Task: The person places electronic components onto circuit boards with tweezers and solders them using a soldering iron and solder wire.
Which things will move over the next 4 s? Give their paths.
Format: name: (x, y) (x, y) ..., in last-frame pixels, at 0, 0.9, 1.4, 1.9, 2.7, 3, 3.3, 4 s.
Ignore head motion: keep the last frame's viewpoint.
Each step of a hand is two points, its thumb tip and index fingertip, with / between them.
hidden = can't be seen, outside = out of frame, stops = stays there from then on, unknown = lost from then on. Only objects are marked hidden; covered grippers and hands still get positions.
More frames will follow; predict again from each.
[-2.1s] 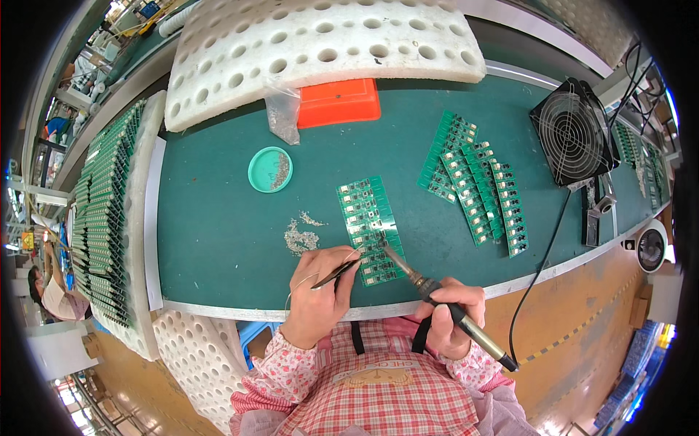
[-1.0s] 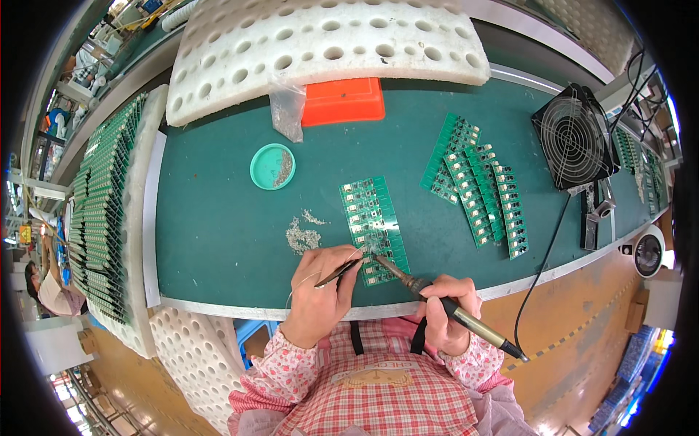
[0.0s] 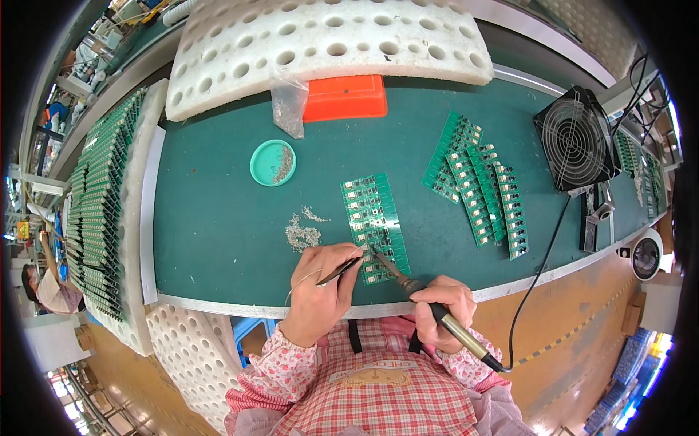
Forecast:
soldering iron: (437, 310) (414, 273) (444, 273) stops
black tweezers: (341, 279) (343, 295) (345, 310) (303, 232) (313, 228) (307, 233) stops
thin solder wire: hidden hidden (299, 307) (266, 249) (276, 245) (270, 252) stops
right hand: (411, 300)/(419, 294) (386, 283)/(396, 257) (421, 275)/(426, 273) (419, 273)/(422, 266) (424, 280)/(428, 270) stops

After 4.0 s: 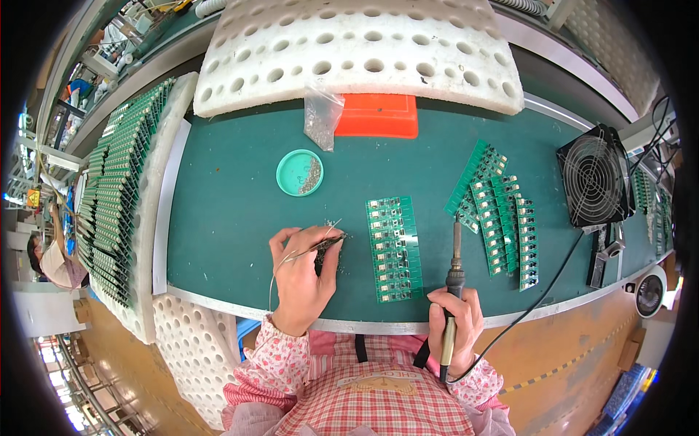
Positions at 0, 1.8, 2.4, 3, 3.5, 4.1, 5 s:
soldering iron: (453, 299) (451, 300) (460, 305) (453, 341) (451, 340) (445, 335) (460, 331)
black tweezers: (325, 242) (350, 298) (351, 298) stops
thin solder wire: (286, 257) (318, 298) stops
left hand: (333, 243)/(334, 239) (368, 288)/(375, 280) stops
right hand: (431, 302)/(435, 294) (427, 300)/(434, 292) (434, 310)/(445, 299) (441, 345)/(446, 335) (437, 343)/(444, 334) (423, 328)/(428, 323) (440, 323)/(443, 318)

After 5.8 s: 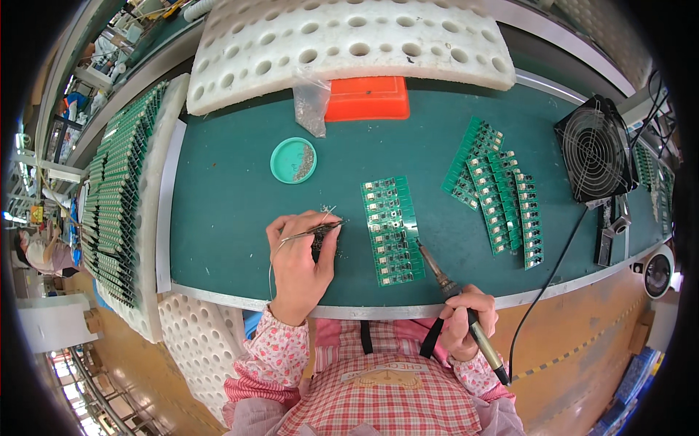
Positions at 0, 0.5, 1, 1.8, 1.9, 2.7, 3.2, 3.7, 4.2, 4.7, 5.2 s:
black tweezers: (320, 228) (319, 229) (299, 155) (284, 228) (284, 233) (288, 198) (289, 203) (286, 203) (290, 213) (350, 287) (353, 287)
thin solder wire: (284, 240) (283, 240) (264, 178) (250, 241) (251, 248) (263, 220) (263, 223) (262, 223) (260, 232) (320, 291) (322, 290)
left hand: (333, 232)/(334, 222) (333, 230)/(334, 222) (318, 161)/(316, 159) (308, 227)/(307, 215) (305, 231)/(302, 221) (313, 202)/(306, 201) (314, 203)/(307, 207) (310, 202)/(303, 210) (317, 213)/(314, 210) (368, 282)/(374, 274) (368, 280)/(375, 271)

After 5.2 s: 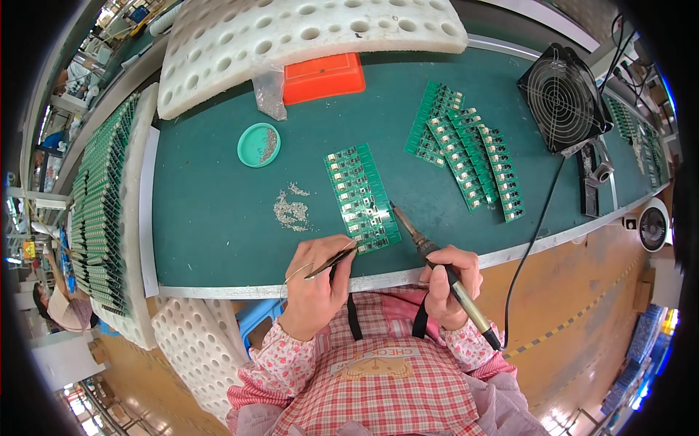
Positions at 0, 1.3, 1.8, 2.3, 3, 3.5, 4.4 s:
soldering iron: (448, 272) (442, 297) (440, 295) (442, 285) (433, 298) (413, 257) (420, 237)
black tweezers: (331, 263) (333, 265) (332, 265) (335, 266) (339, 269) (329, 268) (297, 249)
thin solder wire: (300, 269) (301, 272) (301, 271) (303, 272) (304, 273) (297, 273) (268, 267)
green circuit board panel: (363, 198) (363, 198) (363, 198) (363, 198) (363, 198) (361, 196) (357, 182)
left hand: (346, 254)/(350, 243) (350, 254)/(351, 242) (351, 254)/(350, 242) (351, 255)/(352, 243) (350, 255)/(353, 242) (345, 256)/(348, 244) (308, 246)/(307, 240)
right hand: (426, 267)/(434, 255) (432, 302)/(434, 286) (429, 304)/(431, 289) (418, 279)/(421, 272) (405, 289)/(410, 282) (392, 272)/(394, 244) (400, 245)/(405, 222)

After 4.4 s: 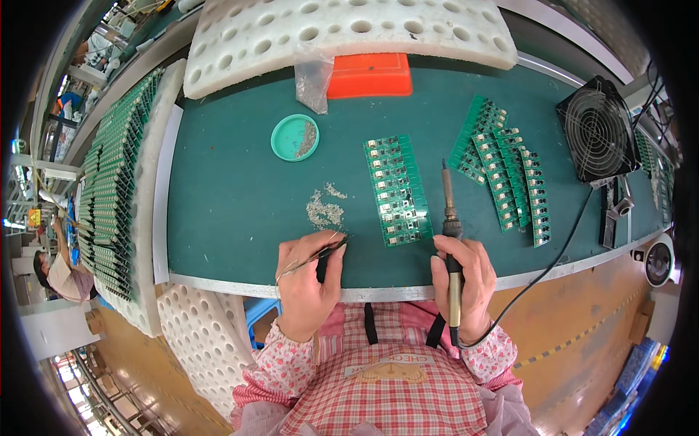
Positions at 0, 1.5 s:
soldering iron: (453, 253) (466, 276)
black tweezers: (325, 251) (351, 266)
thin solder wire: (293, 267) (319, 271)
left hand: (337, 249)/(337, 243) (369, 256)/(375, 247)
right hand: (431, 258)/(441, 237) (444, 268)/(455, 257)

